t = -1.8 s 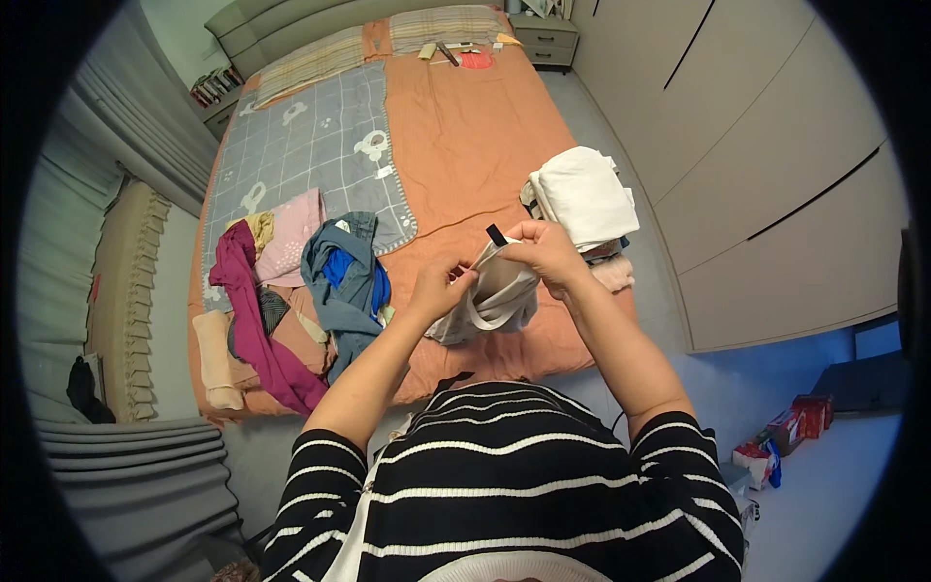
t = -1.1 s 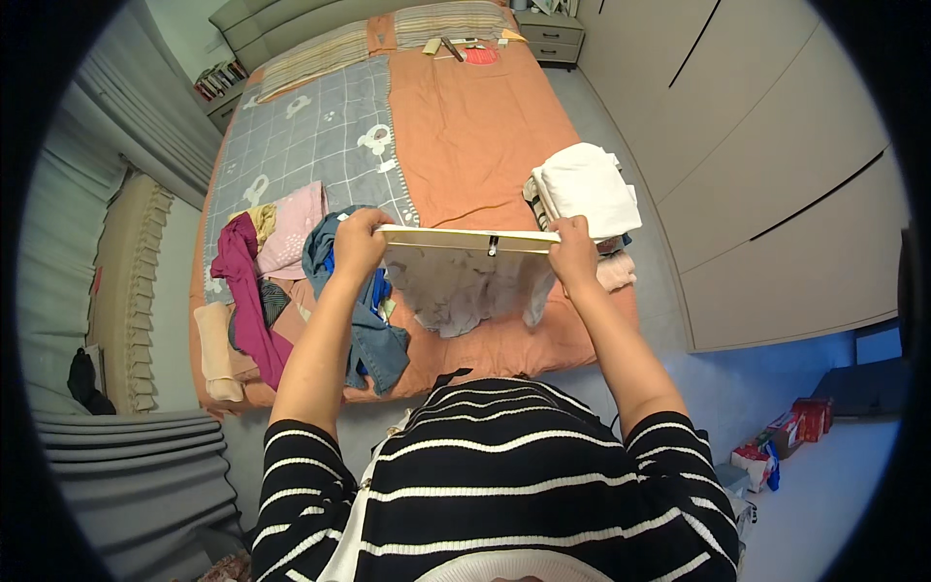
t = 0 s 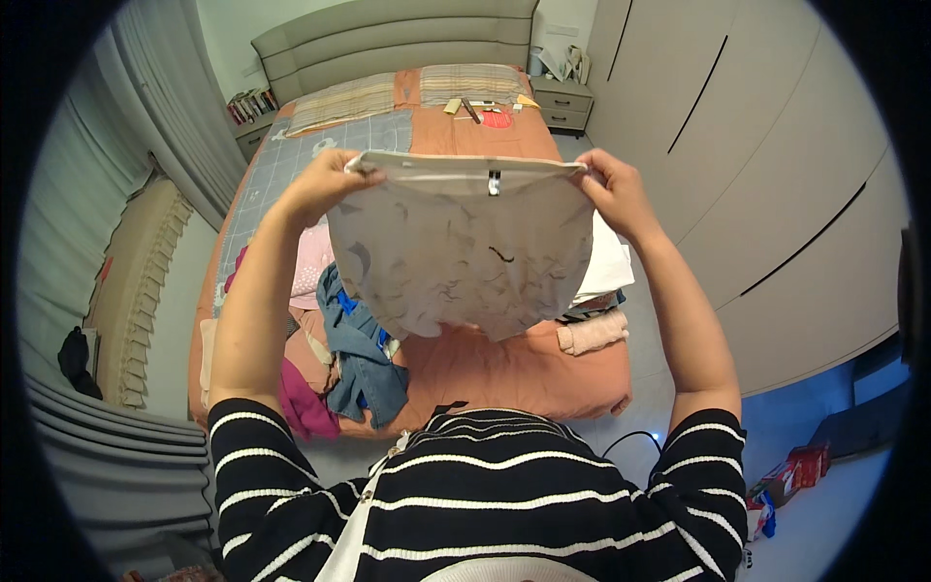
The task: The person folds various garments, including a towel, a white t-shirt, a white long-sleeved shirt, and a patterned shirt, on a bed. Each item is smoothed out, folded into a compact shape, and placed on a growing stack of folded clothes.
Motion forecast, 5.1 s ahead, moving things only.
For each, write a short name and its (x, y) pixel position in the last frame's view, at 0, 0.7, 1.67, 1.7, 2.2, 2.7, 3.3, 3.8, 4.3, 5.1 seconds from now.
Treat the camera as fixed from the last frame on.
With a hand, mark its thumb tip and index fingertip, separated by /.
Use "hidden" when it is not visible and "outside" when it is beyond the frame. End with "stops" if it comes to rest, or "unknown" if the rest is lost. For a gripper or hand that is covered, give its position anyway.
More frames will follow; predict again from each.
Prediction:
white patterned long-sleeved shirt: (463, 244) (469, 269) (490, 343) (486, 333) (472, 329) (463, 336) (463, 313) (471, 325) (469, 334) (490, 345)
left hand: (382, 179)/(385, 179) (399, 196)/(371, 196) (379, 315)/(372, 316) (384, 295)/(378, 300) (416, 267)/(412, 272) (399, 342)/(386, 345) (493, 297)/(484, 311) (493, 311)/(479, 302) (499, 322)/(488, 321) (495, 253)/(505, 261)
right hand: (577, 175)/(580, 171) (550, 203)/(577, 182) (591, 285)/(590, 284) (580, 276)/(582, 276) (512, 260)/(518, 262) (504, 336)/(510, 325) (490, 328)/(486, 322) (518, 352)/(516, 349) (512, 388)/(511, 388) (574, 411)/(572, 421)

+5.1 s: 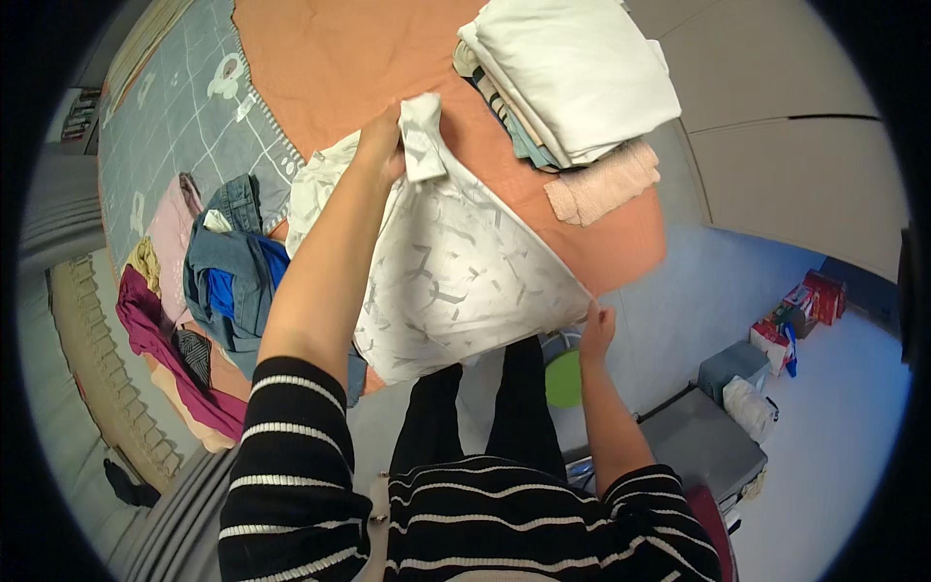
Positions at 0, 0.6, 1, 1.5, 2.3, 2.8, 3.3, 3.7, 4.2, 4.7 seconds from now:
white patterned long-sleeved shirt: (444, 255) (413, 248) (402, 242) (392, 238) (420, 234) (429, 234) (425, 230) (431, 252) (414, 236) (420, 235)
left hand: (393, 100)/(419, 103) (334, 182)/(330, 188) (314, 255)/(291, 263) (263, 259)/(270, 259) (390, 181)/(385, 170) (460, 334)/(452, 333) (474, 328)/(468, 328) (499, 394)/(498, 373) (416, 322)/(439, 322) (454, 336)/(449, 331)
right hand: (594, 304)/(594, 315) (499, 355)/(509, 354) (447, 289)/(448, 277) (359, 325)/(368, 299) (491, 352)/(485, 347) (504, 355)/(495, 348) (529, 316)/(546, 303) (536, 364)/(536, 350) (502, 290)/(498, 293) (491, 313)/(501, 300)

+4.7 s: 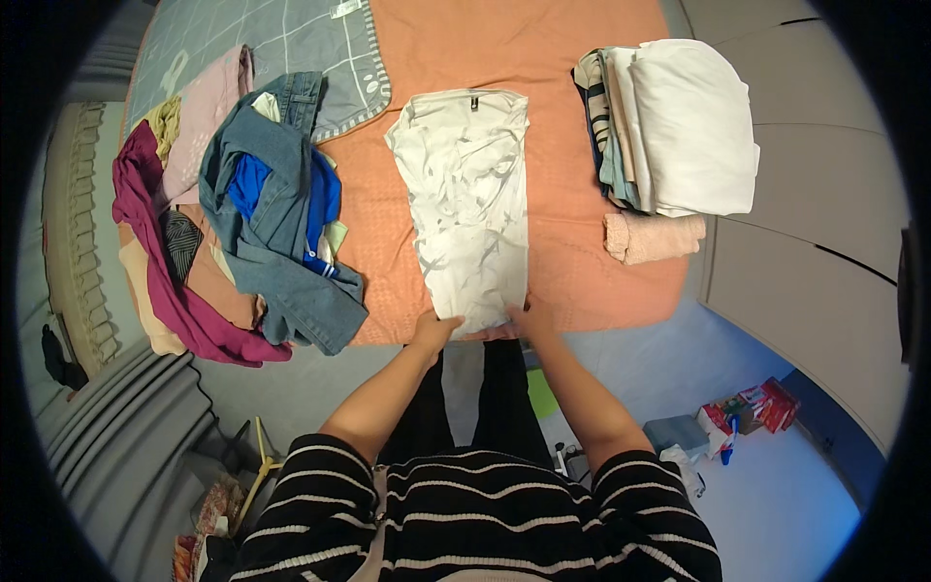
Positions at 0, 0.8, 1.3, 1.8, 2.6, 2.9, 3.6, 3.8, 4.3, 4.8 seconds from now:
white patterned long-sleeved shirt: (465, 208) (471, 222) (470, 217) (473, 242) (478, 233) (494, 258) (722, 133) (713, 137) (705, 126) (705, 126)
left hand: (465, 318)/(457, 310) (454, 283)/(426, 268) (437, 253)/(426, 250) (444, 305)/(443, 304) (447, 234)/(431, 232) (436, 244)/(453, 238) (710, 87)/(688, 54) (703, 150)/(708, 108) (625, 143)/(643, 128) (560, 225)/(566, 190)
right hand: (506, 308)/(517, 299) (517, 281)/(535, 274) (515, 262)/(524, 251) (510, 311)/(510, 307) (504, 240)/(521, 235) (541, 262)/(540, 245) (706, 187)/(702, 181) (718, 208)/(727, 206) (665, 135)/(691, 102) (637, 172)/(670, 129)

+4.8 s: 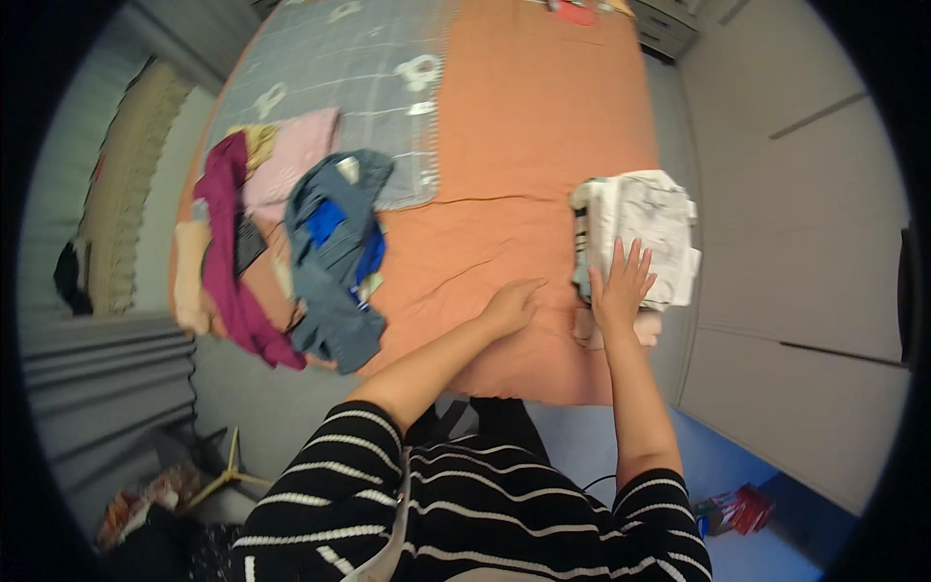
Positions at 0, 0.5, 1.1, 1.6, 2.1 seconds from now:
blue denim jeans: (335, 255) (336, 267) (296, 259) (341, 289) (221, 199)
left hand: (534, 303)/(542, 281) (318, 276)/(300, 277) (310, 308)/(310, 281) (289, 277)/(339, 279) (162, 195)/(198, 150)
right hand: (591, 271)/(618, 242) (430, 352)/(446, 320) (414, 320)/(404, 317) (326, 338)/(302, 302) (317, 351)/(306, 304)

